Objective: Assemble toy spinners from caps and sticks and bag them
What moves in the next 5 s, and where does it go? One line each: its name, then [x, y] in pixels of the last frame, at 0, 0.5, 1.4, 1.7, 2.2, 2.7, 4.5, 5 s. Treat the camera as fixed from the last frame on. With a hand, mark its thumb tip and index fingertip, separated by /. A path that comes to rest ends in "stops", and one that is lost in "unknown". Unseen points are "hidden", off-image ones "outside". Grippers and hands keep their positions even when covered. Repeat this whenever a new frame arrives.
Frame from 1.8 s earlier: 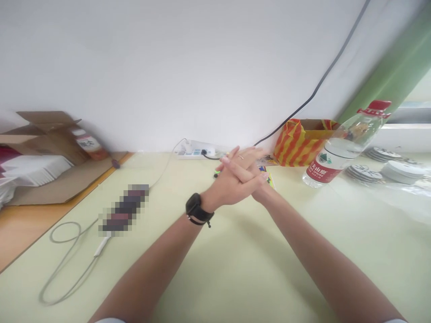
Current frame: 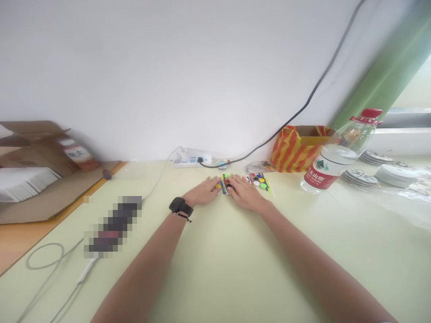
left hand: [222, 188]/[223, 179] [223, 191]/[226, 181] [226, 195]/[227, 182] [231, 200]/[235, 188] [236, 205]/[242, 195] [241, 210]/[246, 203] unknown
right hand: [229, 188]/[227, 179] [224, 193]/[223, 180] [232, 197]/[231, 180] [235, 196]/[232, 184] [244, 194]/[240, 180] [249, 189]/[244, 183] [258, 181]/[251, 175] [252, 182]/[246, 177]

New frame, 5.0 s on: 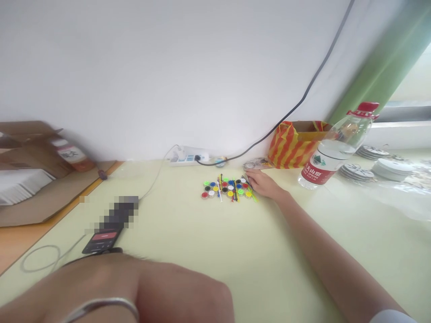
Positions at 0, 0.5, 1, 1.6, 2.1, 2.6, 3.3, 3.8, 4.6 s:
pile of colorful plastic caps and sticks: [228, 188] [228, 188] [234, 190] [233, 192] [239, 196] [237, 199] [241, 200] [242, 202] [235, 205]
right hand: [250, 180]/[244, 175] [250, 182]/[245, 176] [257, 196]/[250, 186] [251, 197]/[247, 184] [222, 193]/[222, 182] [222, 193]/[220, 180] [214, 199]/[212, 187] [228, 213]/[226, 214] [228, 201]/[231, 205]

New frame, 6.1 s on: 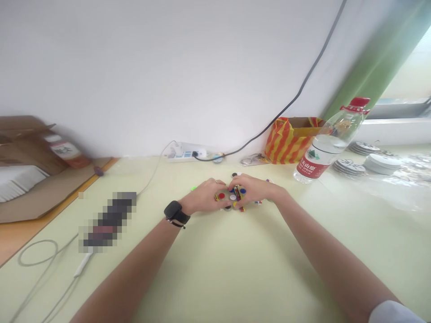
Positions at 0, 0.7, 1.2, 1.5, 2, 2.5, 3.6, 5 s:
left hand: [232, 203]/[234, 197] [228, 208]/[228, 199] [224, 195]/[228, 191] [227, 197]/[230, 190] [246, 214]/[252, 208] stops
right hand: [238, 208]/[230, 194] [236, 206]/[232, 197] [246, 195]/[245, 194] [250, 200]/[246, 195] [254, 191]/[250, 190] [249, 183]/[242, 182] [253, 187]/[239, 185] [259, 175]/[254, 177]

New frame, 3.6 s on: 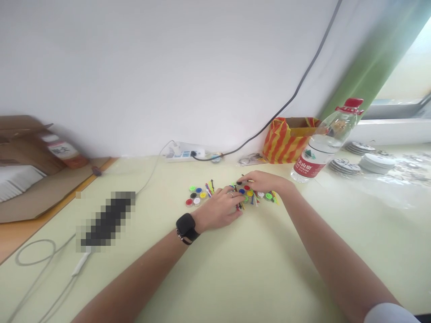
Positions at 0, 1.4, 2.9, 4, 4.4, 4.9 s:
left hand: [242, 212]/[249, 204] [243, 212]/[249, 205] [205, 180]/[207, 175] [195, 215]/[196, 196] [192, 209]/[194, 199] [206, 193]/[202, 184]
right hand: [251, 187]/[237, 185] [257, 175]/[252, 177] [270, 182]/[268, 181] [216, 200]/[212, 203] [216, 203]/[208, 202] [214, 203]/[214, 204]

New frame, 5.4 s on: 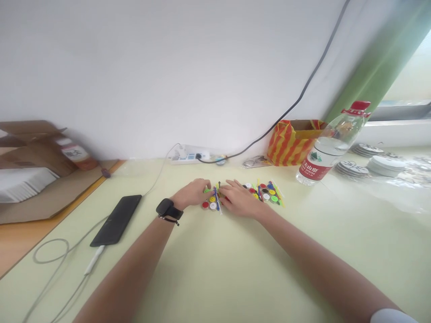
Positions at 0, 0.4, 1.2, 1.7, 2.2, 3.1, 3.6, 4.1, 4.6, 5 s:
green plastic cap: hidden hidden [274, 198] [274, 198] [274, 198] [274, 198] [274, 198] [274, 198] [275, 197] [263, 206]
left hand: [215, 191]/[210, 192] [217, 186]/[215, 181] [223, 185]/[222, 169] [216, 209]/[209, 202] [211, 210]/[212, 196] [234, 203]/[233, 193] [250, 241]/[239, 244] [249, 240]/[238, 244] [249, 240]/[239, 244] [250, 233]/[243, 223]
right hand: [223, 199]/[221, 200] [233, 184]/[227, 179] [233, 172]/[231, 172] [234, 198]/[227, 194] [236, 196]/[228, 192] [259, 174]/[254, 174] [281, 200]/[277, 199] [275, 200]/[274, 199] [277, 199]/[275, 198] [266, 206]/[265, 205]

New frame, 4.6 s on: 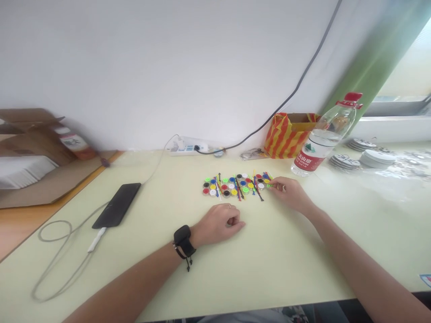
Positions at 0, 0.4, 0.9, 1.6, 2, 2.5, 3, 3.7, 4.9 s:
green plastic cap: [268, 186] [256, 192] [242, 208] [242, 211] [240, 204] stops
left hand: [242, 224]/[232, 227] [243, 217]/[237, 208] [243, 218]/[244, 211] [242, 217]/[245, 211] [241, 211]/[240, 203] [243, 212]/[239, 203] [242, 213]/[240, 204] [243, 213]/[241, 204] [245, 214]/[244, 208]
right hand: [271, 188]/[269, 187] [259, 192]/[258, 192] [245, 213]/[243, 212] [247, 210]/[241, 209] [248, 210]/[244, 207] [251, 212]/[245, 211] [250, 210]/[245, 212] [250, 211]/[245, 214] [251, 212]/[247, 218]

